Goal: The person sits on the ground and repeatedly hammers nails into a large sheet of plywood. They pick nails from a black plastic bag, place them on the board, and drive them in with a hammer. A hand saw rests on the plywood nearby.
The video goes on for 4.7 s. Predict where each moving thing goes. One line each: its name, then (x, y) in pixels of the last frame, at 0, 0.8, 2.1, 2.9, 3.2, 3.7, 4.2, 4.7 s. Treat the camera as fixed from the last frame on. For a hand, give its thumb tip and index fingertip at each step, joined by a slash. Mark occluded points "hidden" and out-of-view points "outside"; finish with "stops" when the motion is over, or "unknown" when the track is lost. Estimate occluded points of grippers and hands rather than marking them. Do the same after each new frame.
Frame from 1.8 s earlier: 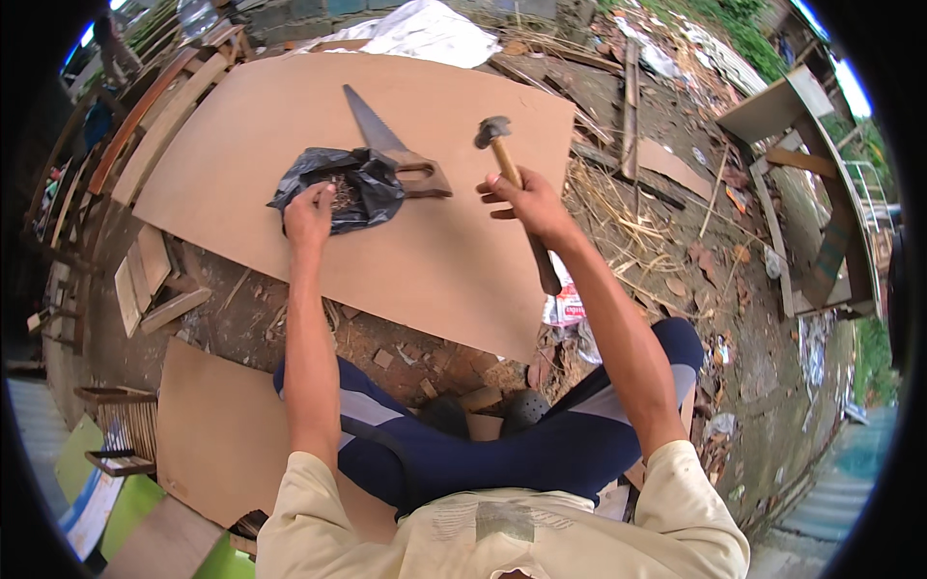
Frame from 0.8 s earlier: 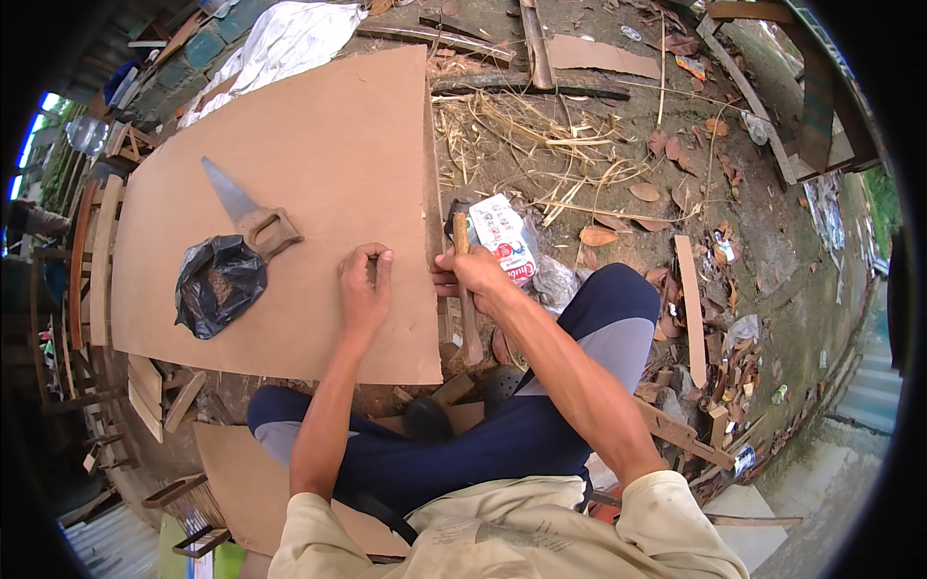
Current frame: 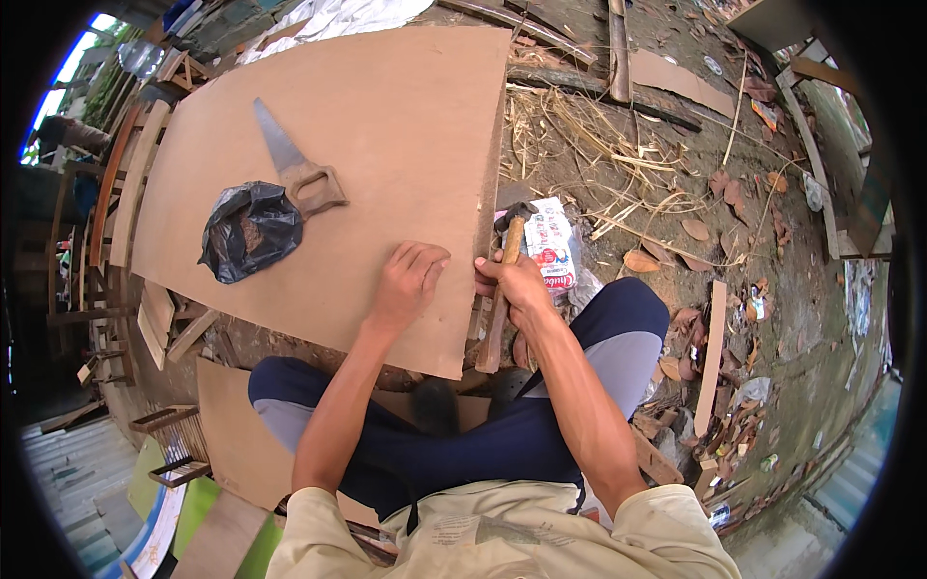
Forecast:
claw hammer with wooden handle: (505, 278) (500, 273) (508, 275) (522, 268) (492, 287) stops
left hand: (443, 261)/(442, 256) (447, 258)/(451, 254) (435, 253)/(436, 250) (441, 253)/(442, 246) (438, 253)/(441, 244) (440, 254)/(444, 246) (442, 253)/(446, 245) (424, 248)/(424, 237)
right hand: (474, 260)/(488, 259) (472, 255)/(483, 250) (479, 257)/(493, 252) (491, 256)/(513, 260) (466, 286)/(485, 259) (470, 288)/(486, 265) stops

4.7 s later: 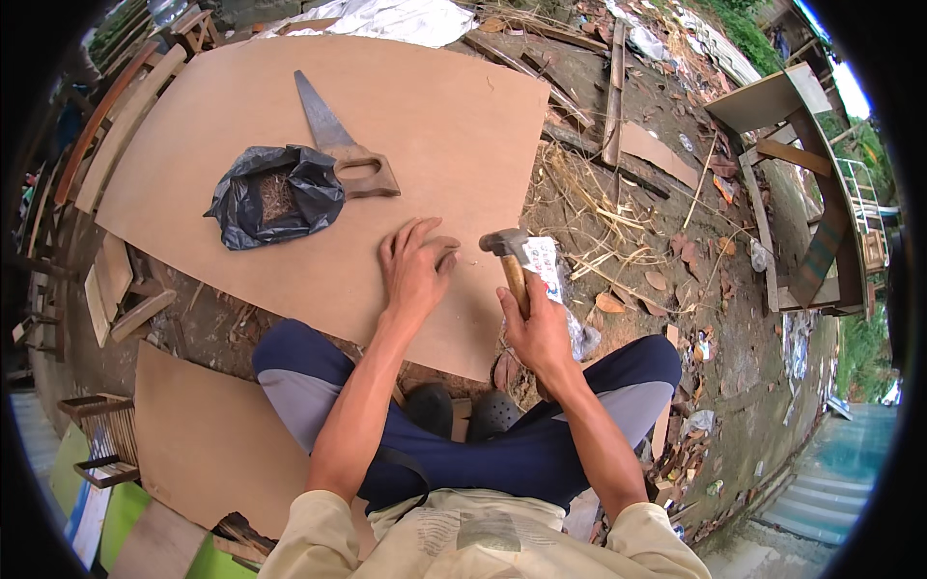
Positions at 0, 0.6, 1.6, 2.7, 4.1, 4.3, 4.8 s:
claw hammer with wooden handle: (521, 298) (517, 304) (518, 298) (469, 276) (465, 282) (470, 278) (527, 287)
left hand: (450, 256)/(451, 247) (450, 260)/(450, 250) (448, 257)/(448, 247) (309, 202)/(307, 193) (259, 195)/(257, 196) (257, 190)/(254, 192) (479, 273)/(475, 277)
right hand: (502, 294)/(518, 282) (498, 302)/(515, 294) (493, 292)/(512, 291) (446, 270)/(462, 278) (442, 267)/(456, 284) (447, 262)/(461, 281) (500, 269)/(510, 262)

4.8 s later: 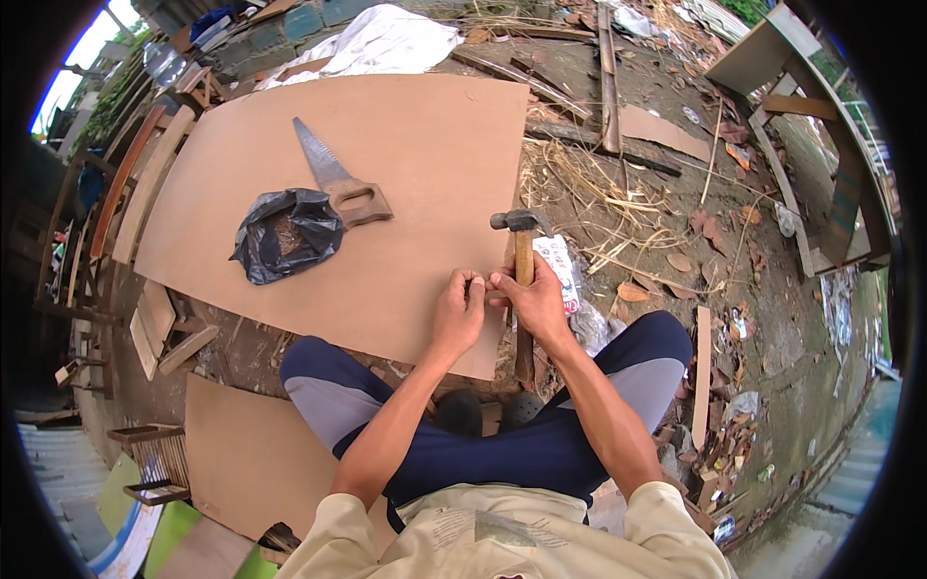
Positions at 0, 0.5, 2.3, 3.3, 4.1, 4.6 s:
claw hammer with wooden handle: (524, 287) (536, 296) (518, 264) (517, 262) (522, 243) (519, 246)
small metal nail: (479, 282) (504, 294) (468, 229) (468, 222) (473, 217) (473, 218)
left hand: (479, 279)/(477, 284) (498, 298)/(496, 294) (462, 231)/(460, 229) (464, 225)/(463, 223) (469, 224)/(469, 220) (471, 225)/(473, 221)
right hand: (495, 273)/(505, 265) (510, 290)/(524, 283) (498, 238)/(510, 236) (498, 237)/(509, 234) (500, 234)/(511, 222) (498, 234)/(511, 224)

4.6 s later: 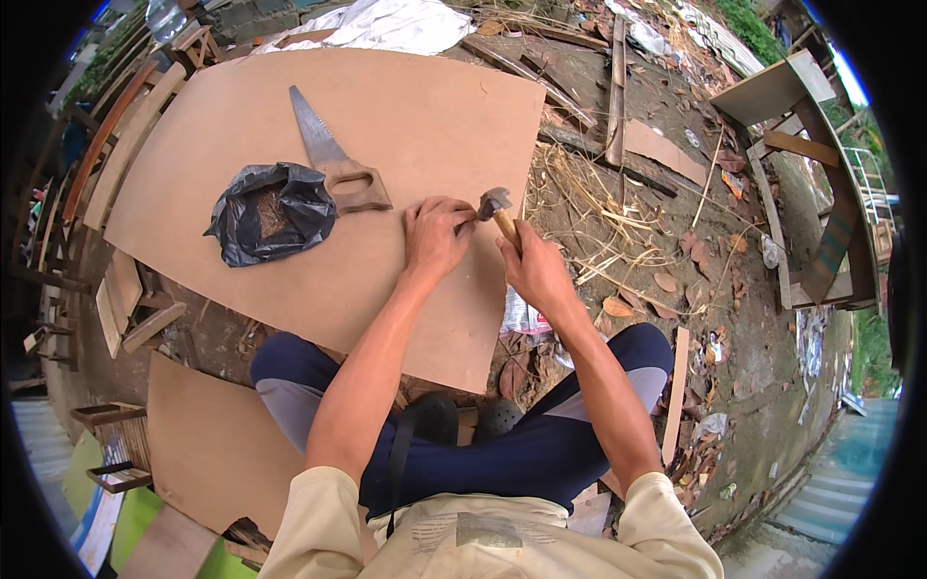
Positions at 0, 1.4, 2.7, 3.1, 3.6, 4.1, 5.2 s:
claw hammer with wooden handle: (521, 253) (537, 245) (535, 235) (541, 218) (554, 272) (545, 261) (514, 234)
left hand: (470, 223)/(472, 220) (446, 217)/(451, 209) (440, 221)/(446, 214) (443, 222)/(448, 211) (468, 225)/(467, 218) (461, 220)/(458, 213) (451, 219)/(453, 207)
right hand: (502, 238)/(515, 229) (511, 232)/(528, 227) (507, 220)/(523, 223) (518, 196)/(535, 208) (534, 242)/(547, 257) (528, 234)/(536, 245) (502, 234)/(487, 190)

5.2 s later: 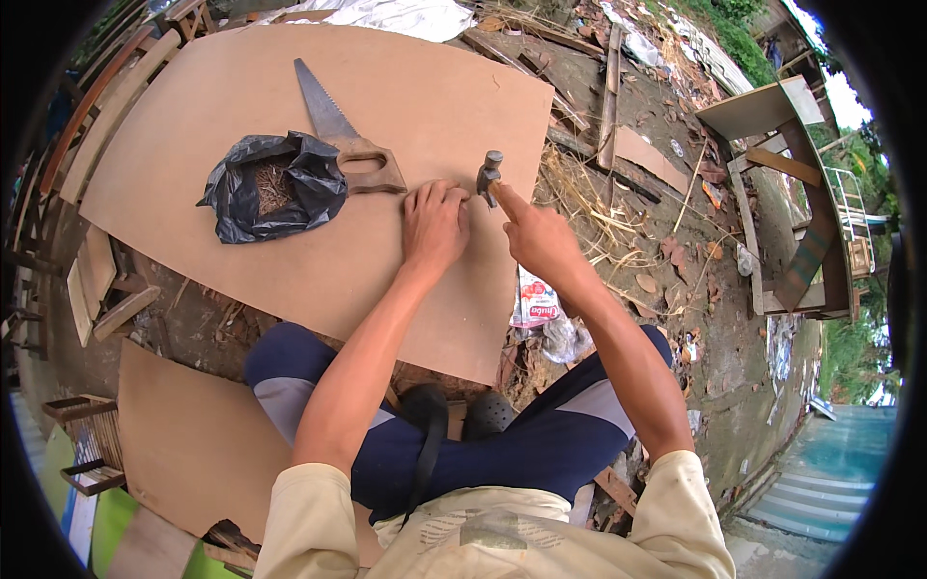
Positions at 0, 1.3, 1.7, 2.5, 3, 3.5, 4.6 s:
claw hammer with wooden handle: (524, 227) (528, 224) (539, 231) (520, 233) (541, 248) (553, 222) (575, 194)
right hand: (513, 227)/(501, 182) (519, 233)/(510, 195) (527, 228)/(530, 190) (514, 234)/(510, 186) (518, 230)/(531, 200) (542, 202)/(537, 210) (553, 184)/(553, 185)

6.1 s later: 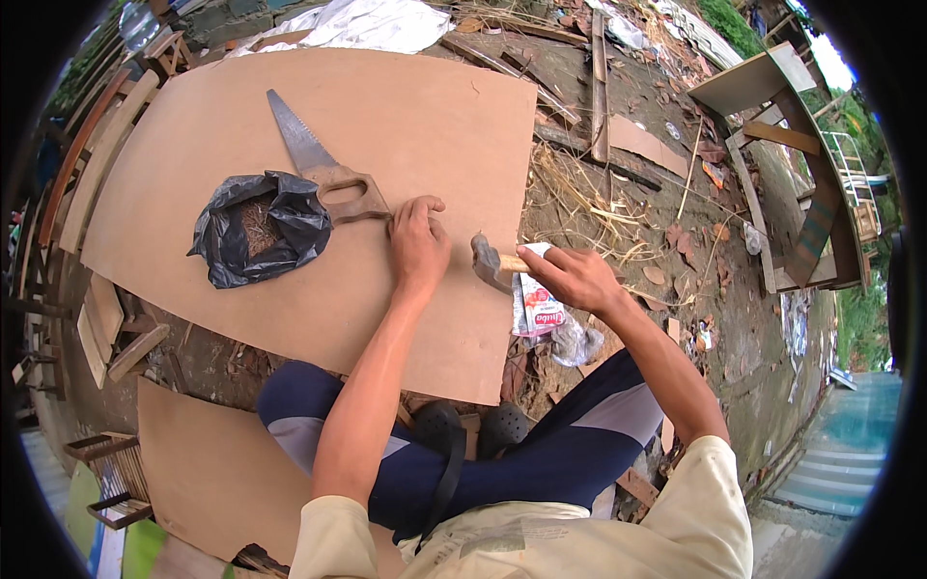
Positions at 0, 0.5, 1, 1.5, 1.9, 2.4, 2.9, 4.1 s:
claw hammer with wooden handle: (547, 269) (561, 268) (552, 255) (545, 257) (556, 253) (567, 244) (540, 261) (494, 270)
right hand: (538, 271)/(523, 243) (542, 269)/(536, 239) (541, 259)/(538, 223) (538, 264)/(534, 230) (541, 257)/(542, 222) (547, 251)/(558, 218) (529, 252)/(533, 224) (478, 269)/(486, 243)

